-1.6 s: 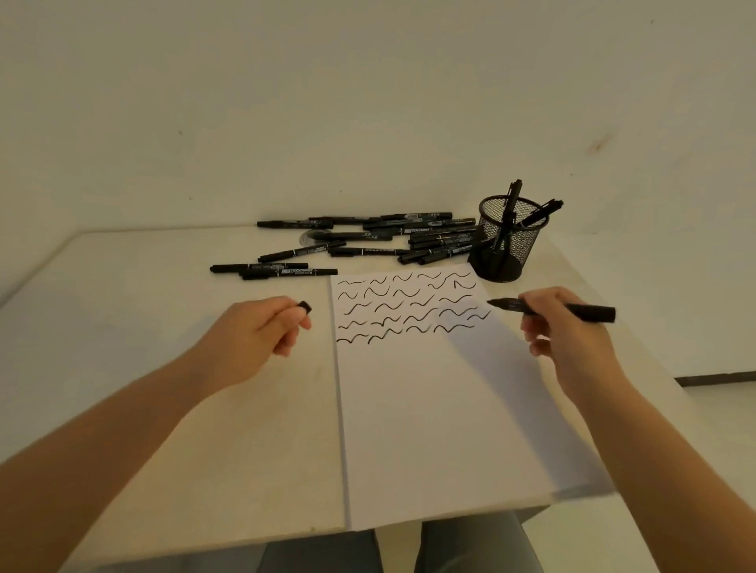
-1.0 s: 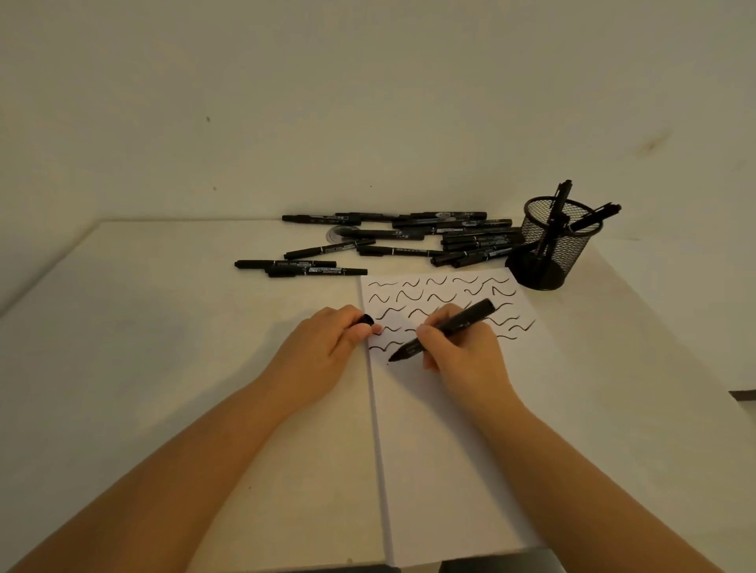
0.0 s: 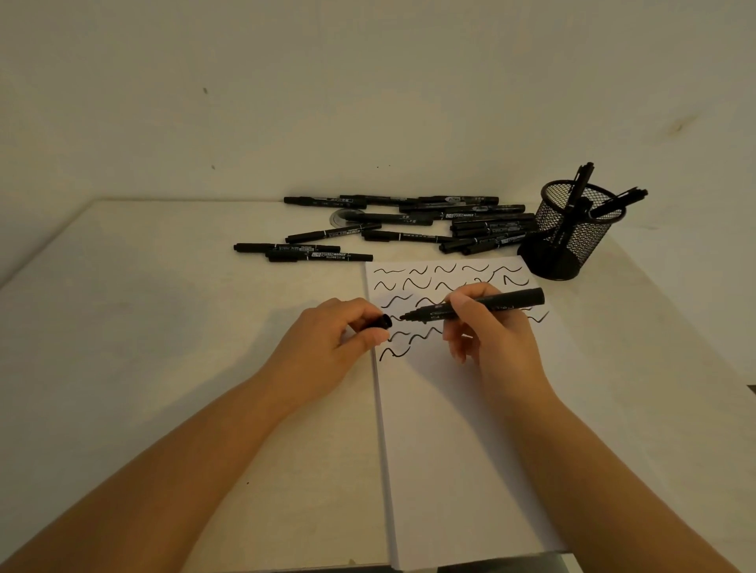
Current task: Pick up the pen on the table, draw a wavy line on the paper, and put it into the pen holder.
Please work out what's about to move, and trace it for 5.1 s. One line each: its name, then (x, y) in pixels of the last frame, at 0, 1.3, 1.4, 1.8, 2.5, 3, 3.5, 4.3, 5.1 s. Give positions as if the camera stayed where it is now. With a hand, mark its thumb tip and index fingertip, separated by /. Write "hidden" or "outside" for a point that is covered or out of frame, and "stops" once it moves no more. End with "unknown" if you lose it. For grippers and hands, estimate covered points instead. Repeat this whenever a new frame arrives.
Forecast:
black marker: (472, 306) (447, 322) (447, 322) (433, 287) (564, 161) (582, 179) (573, 195) (572, 207) (572, 207)
black marker: (385, 217) (385, 217) (385, 217) (385, 217) (385, 217) (385, 217) (389, 218) (505, 298) (517, 352)
black marker cap: (379, 323) (384, 345) (383, 345) (375, 311) hidden hidden hidden hidden hidden
black marker cap: hidden hidden hidden hidden hidden hidden hidden (427, 305) (442, 382)
left hand: (388, 330)/(394, 328) (390, 337)/(402, 367) (390, 337)/(402, 366) (383, 305)/(397, 321) (453, 165)/(453, 164) (373, 212)/(374, 207) (371, 214)/(370, 211) (466, 306)/(479, 299) (448, 372)/(459, 410)
right hand: (449, 294)/(448, 307) (422, 327)/(413, 328) (421, 327)/(412, 326) (436, 291)/(429, 319) (547, 156)/(554, 139) (575, 173)/(588, 152) (564, 196)/(566, 167) (484, 274)/(474, 294) (478, 331)/(481, 371)

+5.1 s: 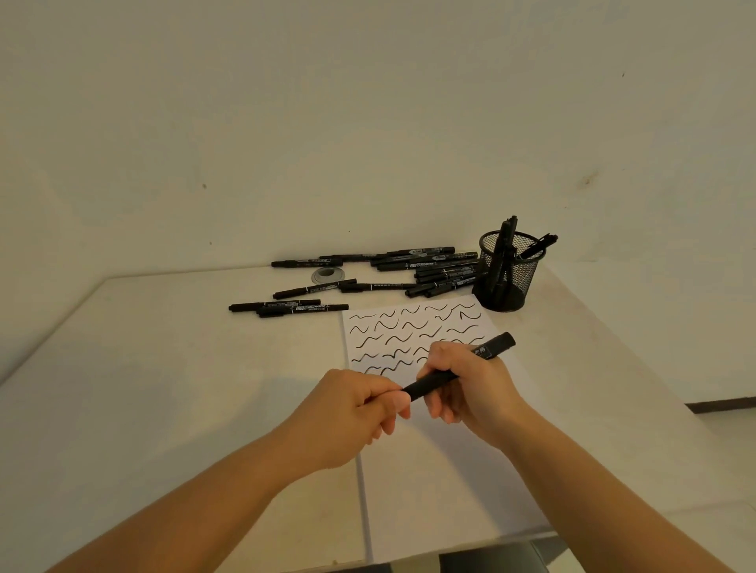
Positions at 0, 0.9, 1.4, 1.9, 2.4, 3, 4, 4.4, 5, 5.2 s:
black marker: (455, 369) (450, 338) (441, 354) (472, 334) (449, 344) (453, 361) (472, 380) (392, 338) (446, 267) (506, 206)
black marker cap: (399, 399) (367, 340) (363, 343) (366, 344) (380, 361) (394, 376) (407, 399) (339, 334) hidden hidden
left hand: (405, 391)/(412, 420) (367, 340)/(378, 353) (363, 343)/(372, 355) (369, 348)/(376, 353) (387, 364)/(393, 364) (405, 372)/(405, 374) (414, 391)/(422, 420) (346, 327)/(355, 335) (415, 249)/(425, 240) (390, 262)/(395, 258)
right hand: (427, 356)/(426, 385) (423, 338)/(418, 345) (417, 363)/(413, 365) (442, 335)/(439, 327) (435, 337)/(429, 345) (436, 342)/(428, 367) (442, 364)/(438, 389) (440, 330)/(438, 341) (436, 268)/(435, 258) (494, 205)/(503, 187)

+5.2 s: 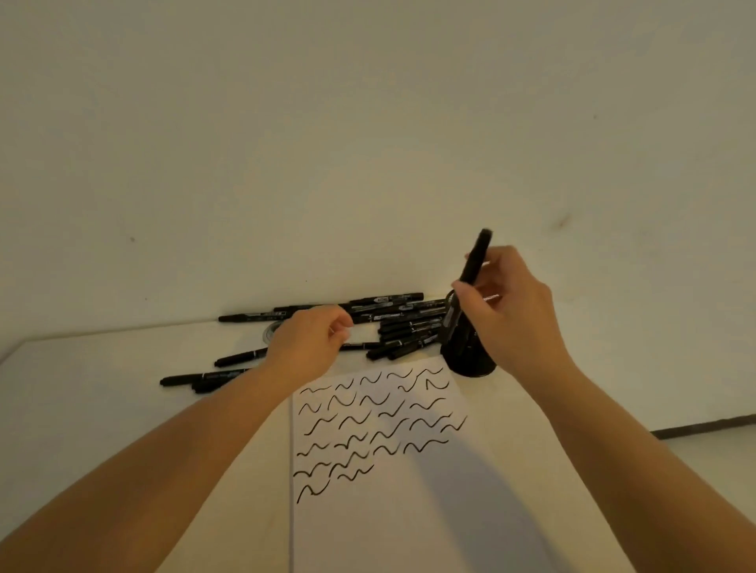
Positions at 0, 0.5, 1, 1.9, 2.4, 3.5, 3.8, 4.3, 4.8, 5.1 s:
black marker: (467, 281) (486, 288) (468, 304) stops
slim black marker: (384, 315) (384, 315) (378, 314) (409, 397) (465, 402) (475, 427) (462, 422) (440, 436) (399, 462) (396, 466)
black marker cap: hidden hidden hidden (365, 427) (334, 455) (319, 450) (337, 455) (343, 461) (346, 475) (344, 474)
left hand: (346, 326)/(352, 320) (359, 315)/(358, 309) (359, 310)/(354, 309) (380, 428)/(391, 430) (343, 463)/(336, 455) (336, 445)/(336, 456) (347, 462)/(355, 451) (353, 468)/(359, 459) (359, 485)/(365, 481) (352, 477)/(349, 490)
right hand: (454, 279)/(464, 259) (478, 286)/(499, 232) (469, 296)/(464, 287) (390, 386)/(376, 404) (444, 385)/(423, 411) (443, 426)/(439, 437) (434, 421)/(433, 424) (436, 428)/(422, 439) (396, 464)/(398, 464) (393, 469)/(391, 469)

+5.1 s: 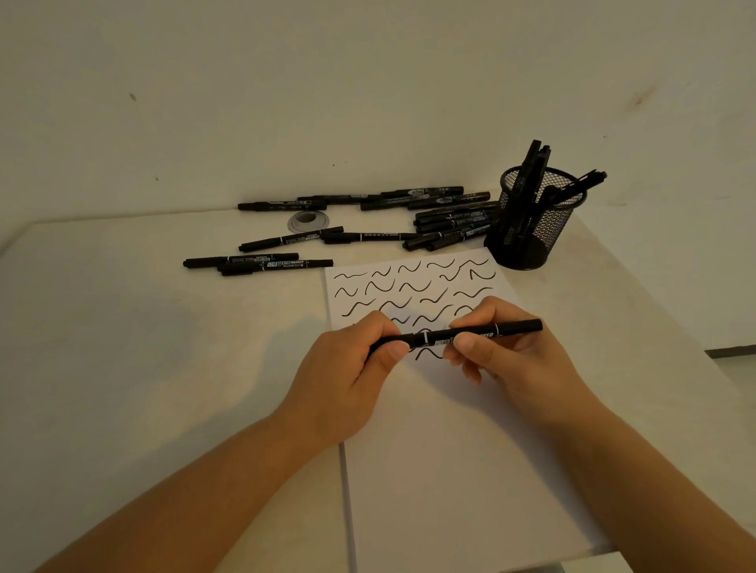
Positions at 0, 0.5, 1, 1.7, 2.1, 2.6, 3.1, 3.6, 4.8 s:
slim black marker: (454, 337) (452, 338) (422, 310) (582, 99) (623, 100) (572, 167) hidden hidden (540, 220)
black marker: (403, 202) (403, 202) (403, 202) (403, 202) (403, 202) (400, 208) (409, 180) (477, 244) (548, 304)
black marker cap: (398, 341) (396, 344) (394, 300) (597, 69) (651, 74) (582, 147) hidden hidden hidden
black marker cap: hidden hidden hidden hidden hidden hidden hidden (436, 265) (385, 356)
left hand: (407, 343)/(403, 357) (403, 342)/(401, 361) (372, 283)/(372, 288) (415, 161)/(415, 162) (387, 199)/(388, 190) (387, 204)/(381, 200) (394, 183)/(383, 183) (444, 265)/(459, 264) (388, 358)/(398, 376)
right hand: (452, 338)/(452, 335) (447, 343)/(448, 335) (445, 327)/(440, 315) (553, 91)/(577, 46) (621, 81)/(661, 28) (567, 147)/(572, 123) (575, 136)/(573, 124) (475, 217)/(457, 235) (511, 305)/(508, 297)

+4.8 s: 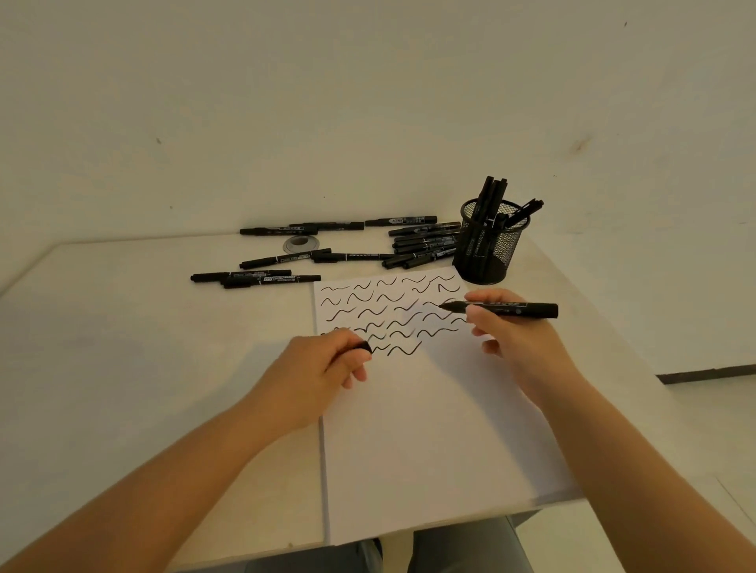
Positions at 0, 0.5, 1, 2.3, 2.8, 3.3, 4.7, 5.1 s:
black marker: (499, 308) (473, 327) (524, 305) (439, 336) (459, 339) (457, 342) (513, 164) (497, 205)
black marker cap: (360, 347) (374, 340) (373, 340) (372, 345) (392, 350) (391, 360) hidden hidden
left hand: (363, 350)/(371, 364) (380, 338)/(384, 338) (382, 340)/(383, 336) (390, 344)/(393, 340) (399, 344)/(400, 351) (398, 355)/(410, 370) (356, 210)/(357, 204) (351, 222)/(349, 219)
right hand: (466, 307)/(462, 300) (449, 327)/(448, 330) (497, 293)/(500, 300) (415, 310)/(414, 335) (429, 320)/(426, 347) (420, 323)/(415, 357) (505, 155)/(516, 129) (491, 196)/(498, 154)

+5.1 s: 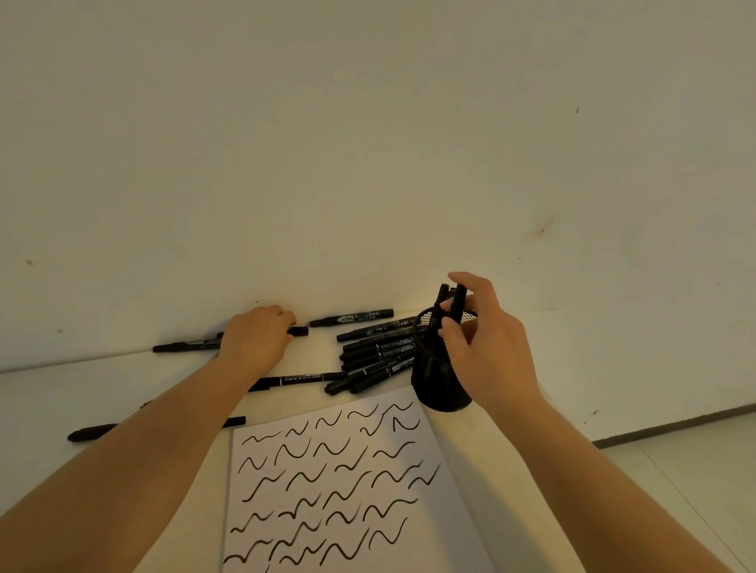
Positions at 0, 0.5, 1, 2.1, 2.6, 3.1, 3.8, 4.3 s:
black marker: (293, 331) (289, 312) (367, 419) outside outside (510, 482) (505, 495) (473, 459)
black marker cap: hidden hidden (360, 507) outside outside (340, 550) (339, 536) (316, 528)
left hand: (292, 326)/(292, 318) (303, 303)/(300, 295) (370, 376)/(391, 364) outside outside (338, 549)/outside (346, 538)/(346, 527) (329, 535)/(331, 516)
right hand: (445, 317)/(448, 271) (444, 322)/(437, 299) (347, 438)/(362, 456) (391, 552)/outside outside (466, 469)/(461, 487) (474, 487)/(478, 507) (447, 444)/(442, 458)

